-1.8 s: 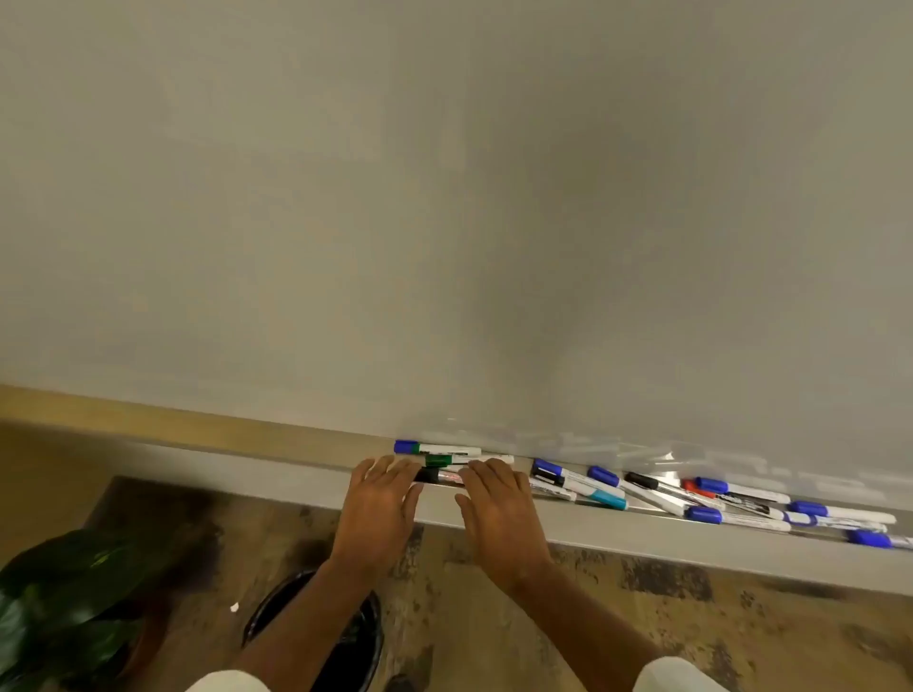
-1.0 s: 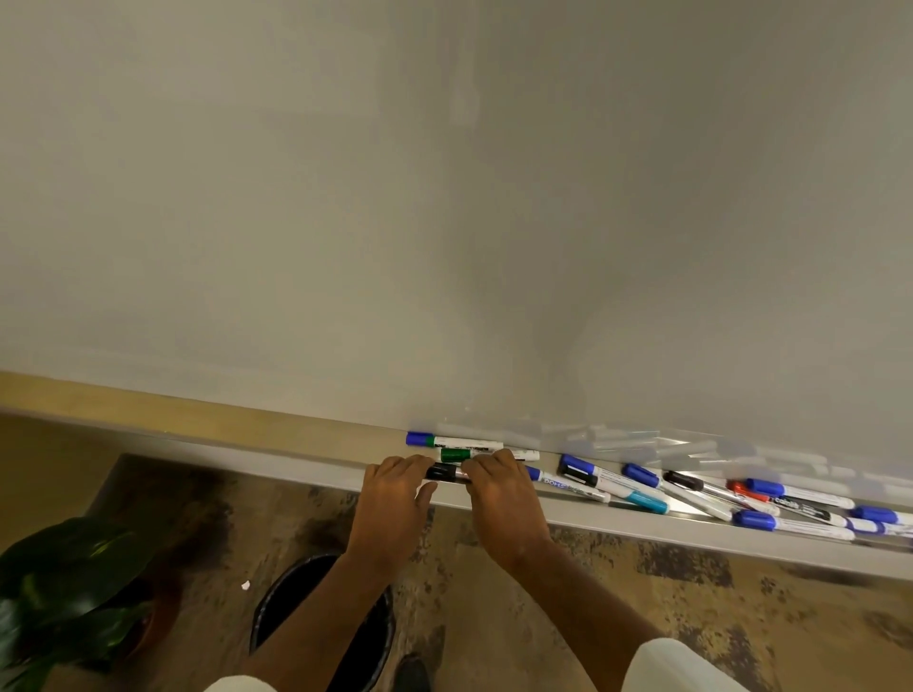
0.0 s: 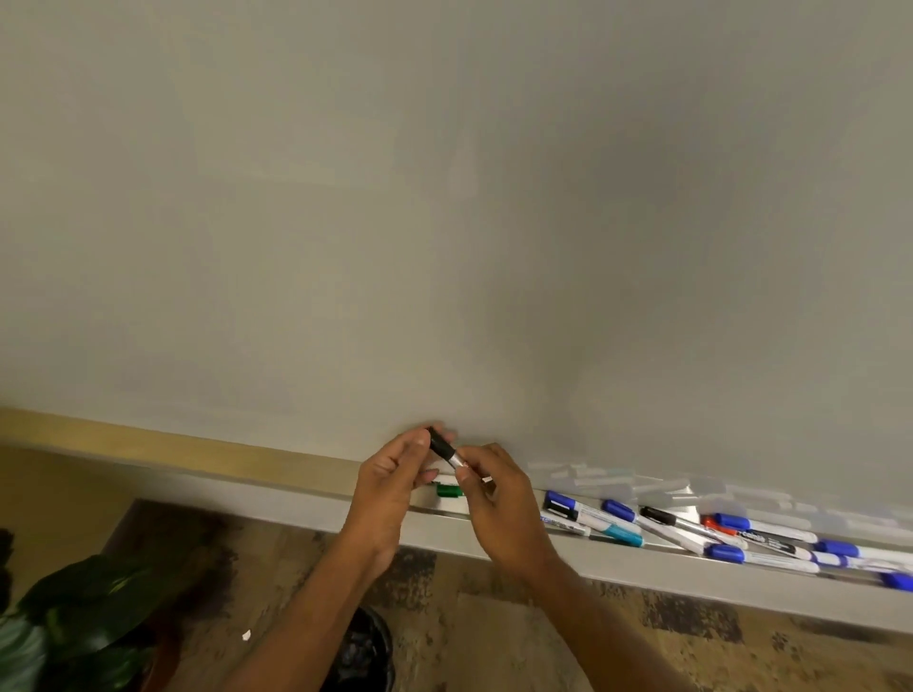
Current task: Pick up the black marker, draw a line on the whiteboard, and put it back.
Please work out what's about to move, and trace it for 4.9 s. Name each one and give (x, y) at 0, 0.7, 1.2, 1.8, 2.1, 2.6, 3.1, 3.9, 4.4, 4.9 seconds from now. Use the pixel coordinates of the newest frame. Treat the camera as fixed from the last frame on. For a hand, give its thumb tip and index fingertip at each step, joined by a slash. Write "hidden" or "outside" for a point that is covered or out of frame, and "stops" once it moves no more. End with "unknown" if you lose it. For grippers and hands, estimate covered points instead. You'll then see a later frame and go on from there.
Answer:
black whiteboard marker: (458, 462) (603, 450) (735, 399) outside hidden hidden hidden hidden hidden hidden
black marker cap: (441, 444) (579, 353) (715, 266) outside hidden hidden hidden hidden hidden hidden
left hand: (425, 438)/(444, 433) (573, 330)/(608, 347) (714, 251)/(738, 273) outside unknown
right hand: (462, 466)/(448, 456) (607, 377)/(551, 428) (799, 296)/(712, 408) outside unknown

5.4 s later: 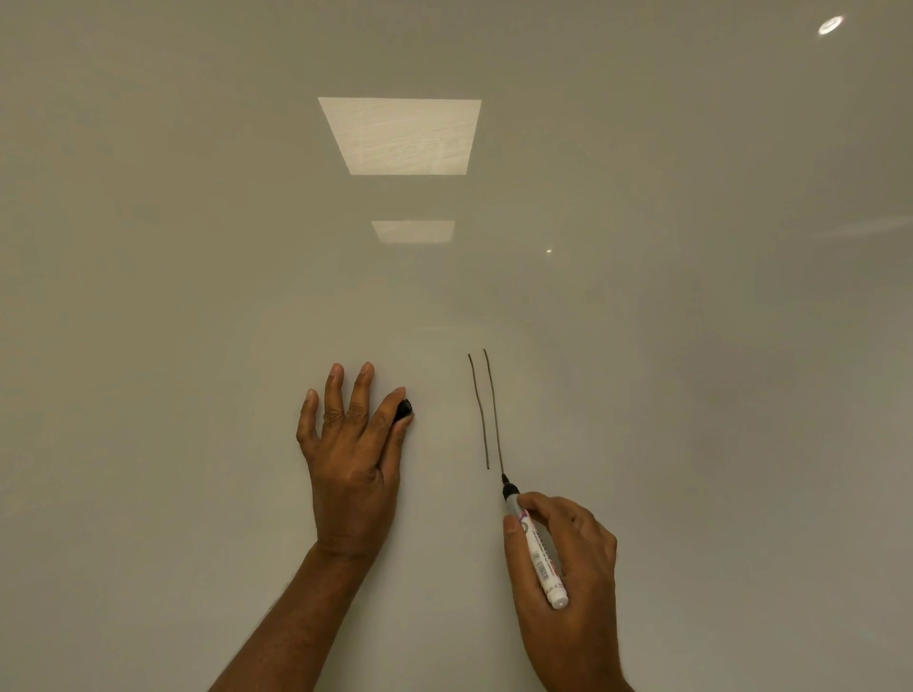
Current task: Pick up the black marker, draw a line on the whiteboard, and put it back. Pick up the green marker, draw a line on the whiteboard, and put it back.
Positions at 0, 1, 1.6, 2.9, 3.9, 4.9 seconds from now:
black whiteboard marker: (535, 545) (457, 624) (443, 648) outside outside outside
black marker cap: (402, 410) (375, 525) (387, 583) outside outside outside
left hand: (400, 415)/(391, 386) (366, 527)/(385, 494) (371, 579)/(394, 551) outside outside outside
right hand: (513, 530)/(516, 505) (440, 647)/(429, 577) (432, 645)/(419, 596) outside outside outside

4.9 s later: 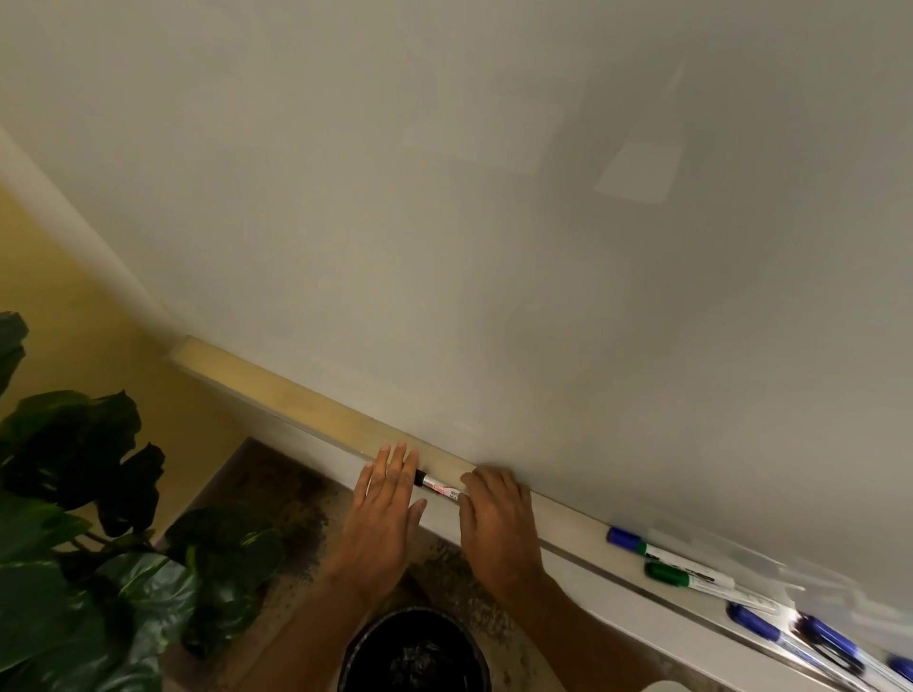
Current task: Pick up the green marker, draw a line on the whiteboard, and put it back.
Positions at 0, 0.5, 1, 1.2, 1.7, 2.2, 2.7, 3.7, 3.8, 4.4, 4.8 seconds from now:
green marker with blue cap: (671, 558) (671, 558) (699, 570) (695, 570) (681, 563) (770, 556) outside hidden hidden hidden hidden
blue marker cap: (623, 539) (623, 539) (623, 538) (615, 541) (596, 538) (636, 509) (869, 474) hidden hidden hidden hidden
left hand: (420, 498)/(410, 451) (505, 524)/(493, 468) (591, 564)/(579, 505) (603, 574)/(588, 521) (612, 569)/(589, 512) (627, 504)/(626, 484) (890, 477)/(892, 465) unknown
right hand: (464, 507)/(465, 490) (613, 572)/(610, 544) (630, 616)/(634, 564) (622, 622)/(626, 563) (612, 592)/(611, 545) (667, 533)/(651, 501) outside unknown

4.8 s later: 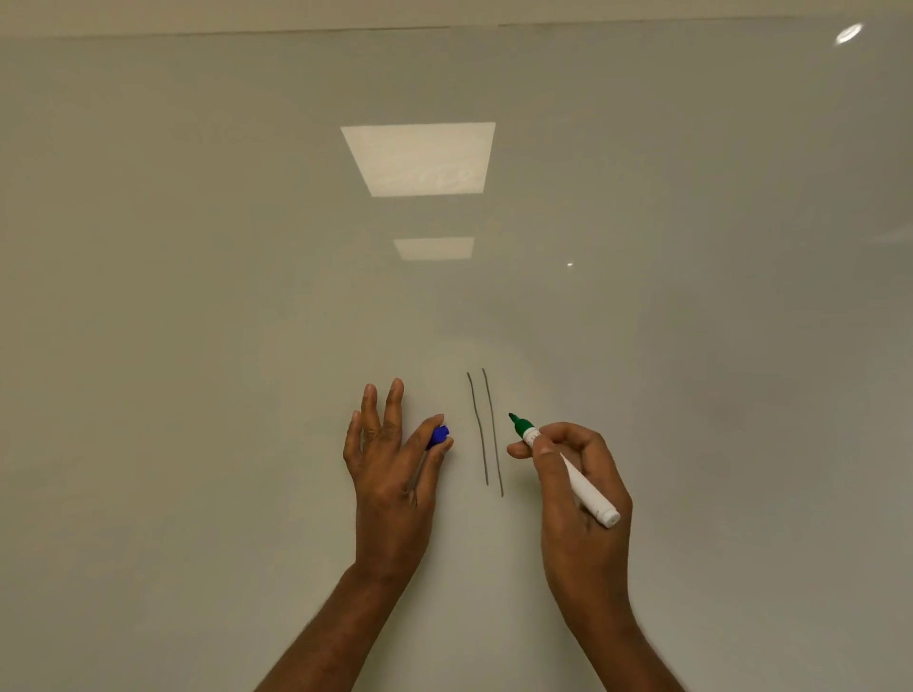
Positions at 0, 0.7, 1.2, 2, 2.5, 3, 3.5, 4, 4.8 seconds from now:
green marker with blue cap: (568, 472) (533, 423) (563, 534) (562, 477) (585, 558) (473, 635) (459, 675) outside outside
blue marker cap: (438, 435) (443, 430) (444, 430) (443, 432) (442, 444) (405, 524) (420, 590) (415, 636) outside
left hand: (441, 441)/(432, 408) (448, 434)/(434, 400) (447, 434)/(433, 402) (448, 435)/(434, 404) (448, 449)/(435, 420) (382, 511)/(407, 502) (404, 578)/(430, 557) (409, 634)/(428, 595) outside
right hand: (540, 443)/(537, 437) (517, 414)/(529, 387) (541, 511)/(546, 500) (543, 468)/(550, 444) (551, 535)/(560, 539) (474, 644)/(452, 599) (458, 660)/(435, 638) outside/(455, 681) outside

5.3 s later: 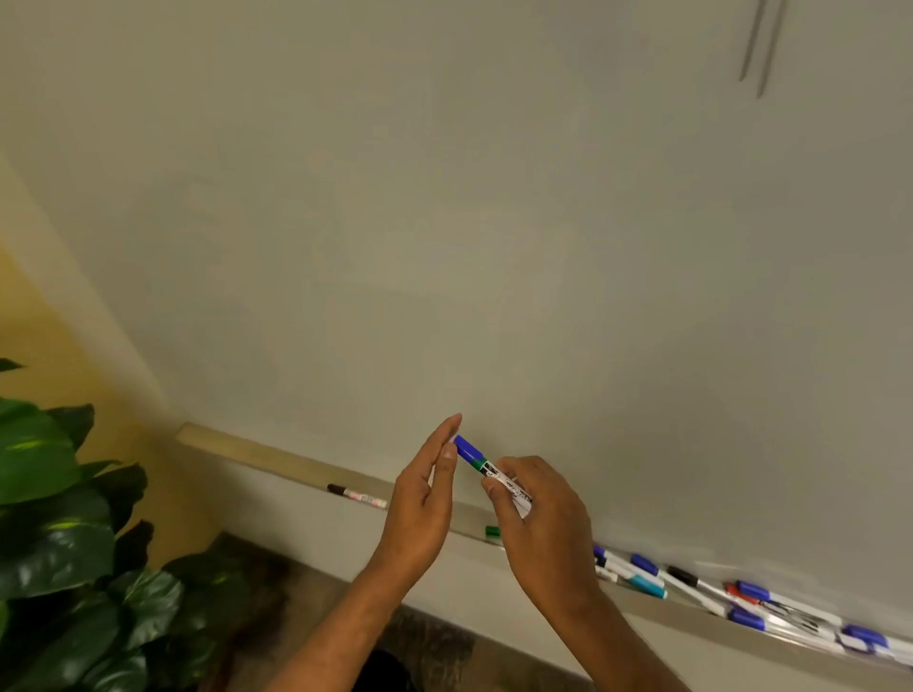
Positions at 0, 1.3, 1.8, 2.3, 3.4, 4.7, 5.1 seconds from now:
green marker with blue cap: (495, 475) (325, 671) (324, 688) hidden hidden hidden hidden
green marker with black label: (496, 534) (496, 534) (496, 534) (496, 534) (513, 527) (688, 411) (718, 289)
blue marker cap: (468, 451) (312, 676) hidden hidden hidden hidden hidden
green marker cap: (492, 532) (492, 532) (492, 532) (492, 532) (488, 520) (621, 298) (581, 149)
left hand: (452, 447)/(463, 416) (294, 691)/(286, 656) (315, 658)/(305, 621) (419, 583)/(409, 542) (479, 525)/(464, 493) (619, 292)/(644, 294) (599, 152)/(615, 142)
right hand: (488, 478)/(491, 470) (333, 675)/(341, 665) (370, 652)/(380, 631) (477, 571)/(482, 553) (503, 543)/(500, 518) (666, 348)/(643, 401) (715, 254)/(691, 224)

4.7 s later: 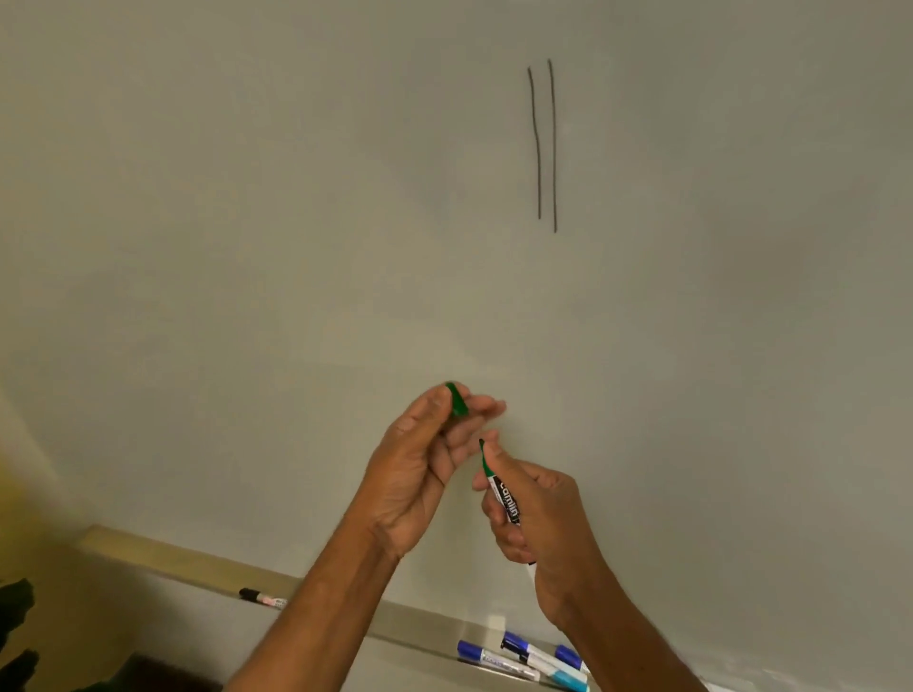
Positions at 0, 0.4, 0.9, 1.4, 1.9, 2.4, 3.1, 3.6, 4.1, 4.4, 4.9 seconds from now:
green marker with black label: (506, 505) (510, 401) (540, 214) (533, 138) (537, 291) (514, 151) (521, 300) (487, 305) (496, 328) (499, 350) (497, 415)
green marker cap: (456, 399) (404, 281) (435, 180) (447, 179) (450, 181) (449, 181) (450, 181) (405, 217) (447, 272) (450, 295) (453, 383)
left hand: (450, 395)/(474, 395) (411, 285)/(428, 275) (437, 186)/(440, 167) (446, 181)/(446, 162) (447, 184)/(447, 161) (447, 184)/(447, 159) (448, 184)/(451, 163) (394, 209)/(411, 193) (434, 262)/(455, 240) (442, 286)/(459, 265) (436, 377)/(458, 352)
right hand: (489, 446)/(475, 495) (508, 366)/(485, 342) (516, 166)/(511, 157) (503, 105)/(515, 98) (513, 262)/(537, 258) (483, 121)/(505, 107) (489, 274)/(501, 270) (452, 293)/(466, 270) (473, 323)/(471, 296) (478, 338)/(477, 319) (492, 433)/(500, 401)

